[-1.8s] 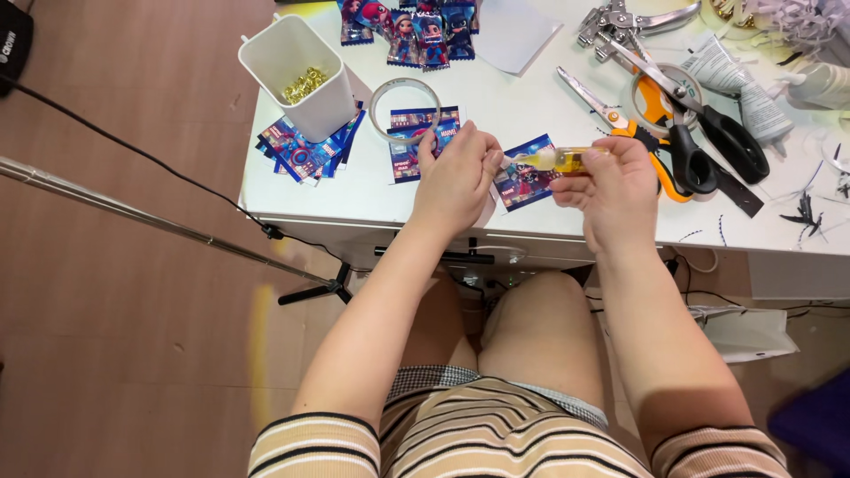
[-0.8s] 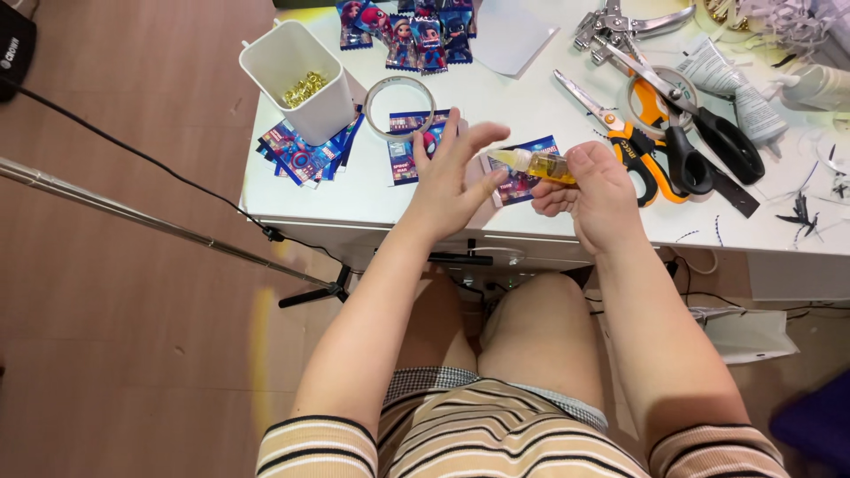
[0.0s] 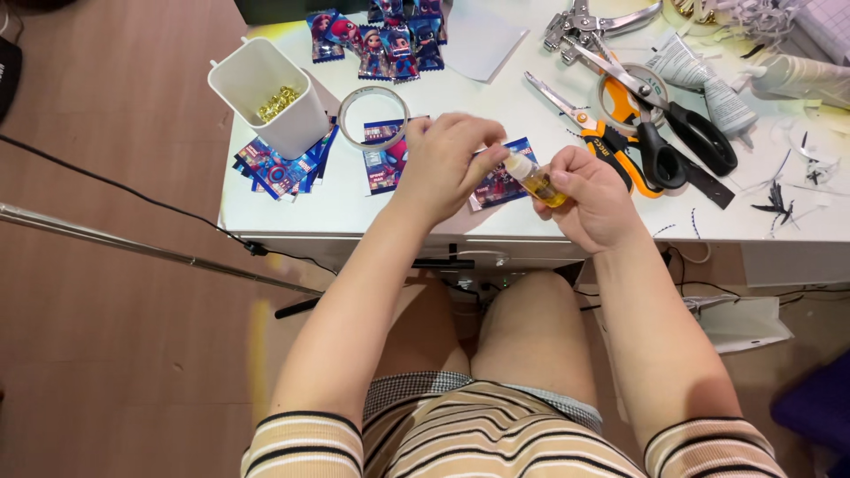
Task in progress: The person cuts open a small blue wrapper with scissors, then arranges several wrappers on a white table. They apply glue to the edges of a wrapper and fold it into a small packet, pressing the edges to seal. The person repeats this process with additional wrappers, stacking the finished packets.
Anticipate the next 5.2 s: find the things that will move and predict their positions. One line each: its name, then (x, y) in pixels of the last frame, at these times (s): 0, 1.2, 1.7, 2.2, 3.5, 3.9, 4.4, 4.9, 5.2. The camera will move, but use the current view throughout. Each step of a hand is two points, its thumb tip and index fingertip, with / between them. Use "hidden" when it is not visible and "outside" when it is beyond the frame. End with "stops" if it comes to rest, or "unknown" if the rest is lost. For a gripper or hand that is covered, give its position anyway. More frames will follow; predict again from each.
small yellow glue bottle: (534, 179) (571, 67) stops
flat blue Thor wrapper: (499, 179) (504, 172) (504, 169) (506, 169) (510, 164) (504, 163) (507, 163) stops
left hand: (507, 147)/(504, 136) (477, 190)/(472, 133) (478, 194)/(476, 132) (478, 194)/(475, 133) (472, 188)/(473, 142) (478, 185)/(486, 174) (475, 185)/(484, 174) (483, 191)/(483, 179) (484, 191)/(482, 178)
right hand: (554, 174)/(554, 173) (549, 87)/(605, 28) (508, 198)/(498, 169) (524, 193)/(500, 159) (514, 230)/(489, 189) (525, 219)/(501, 184) (518, 224)/(490, 201) (557, 209)/(540, 177) (546, 200)/(533, 164)

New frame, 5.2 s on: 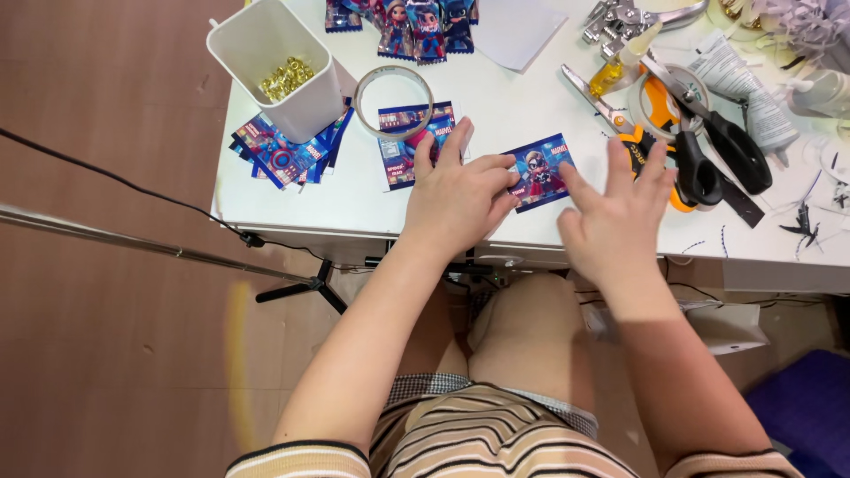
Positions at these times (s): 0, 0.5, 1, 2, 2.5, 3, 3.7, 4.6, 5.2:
small dark blue sealed packet: (458, 28) (458, 28) (458, 28) outside outside (533, 162) (533, 176) (530, 167) (534, 166)
left hand: (513, 196)/(511, 181) (512, 196)/(512, 179) (511, 196)/(511, 190) (484, 15)/outside (481, 7)/outside (529, 183)/(521, 149) (537, 190)/(526, 161) (534, 183)/(521, 154) (533, 182)/(520, 152)
right hand: (576, 208)/(565, 168) (548, 191)/(529, 151) (543, 190)/(526, 152) (579, 183)/(564, 138) (574, 183)/(566, 130) (589, 188)/(578, 130) (567, 192)/(545, 158) (569, 193)/(546, 162) (589, 187)/(562, 145)

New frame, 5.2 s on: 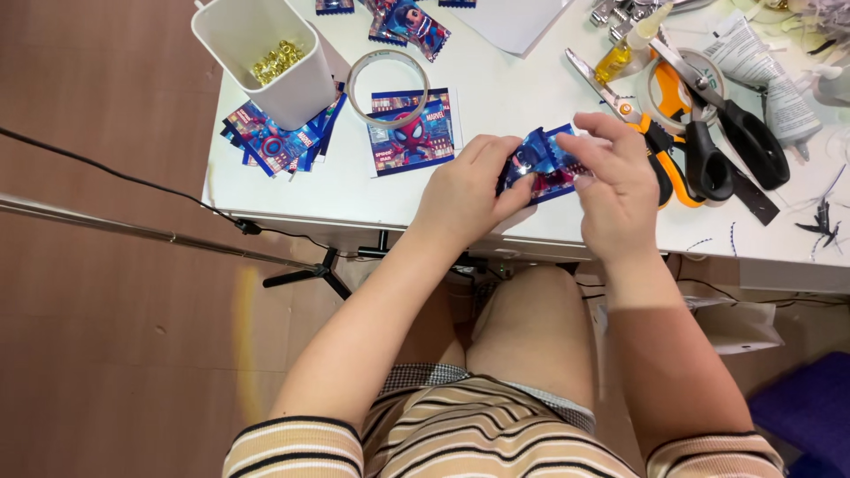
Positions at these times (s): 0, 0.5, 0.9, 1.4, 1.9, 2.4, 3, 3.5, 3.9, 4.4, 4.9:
small dark blue sealed packet: (531, 158) (532, 164) (533, 164) (535, 168) (535, 166) (534, 168) (542, 167) stops
left hand: (530, 174)/(518, 143) (534, 181)/(520, 151) (537, 185)/(525, 153) (536, 187)/(525, 155) (536, 185)/(524, 154) (537, 184)/(524, 153) (536, 188)/(530, 153) (535, 191)/(533, 156) (540, 199)/(537, 162) (536, 192)/(536, 155) (535, 189)/(536, 151)
right hand: (589, 181)/(562, 136) (570, 180)/(547, 150) (577, 182)/(554, 164) (579, 184)/(555, 159) (575, 190)/(553, 171) (564, 193)/(540, 149) (569, 162)/(570, 121) (553, 155)/(579, 108) (560, 149)/(584, 123) (554, 170)/(582, 128) (553, 178)/(584, 127)

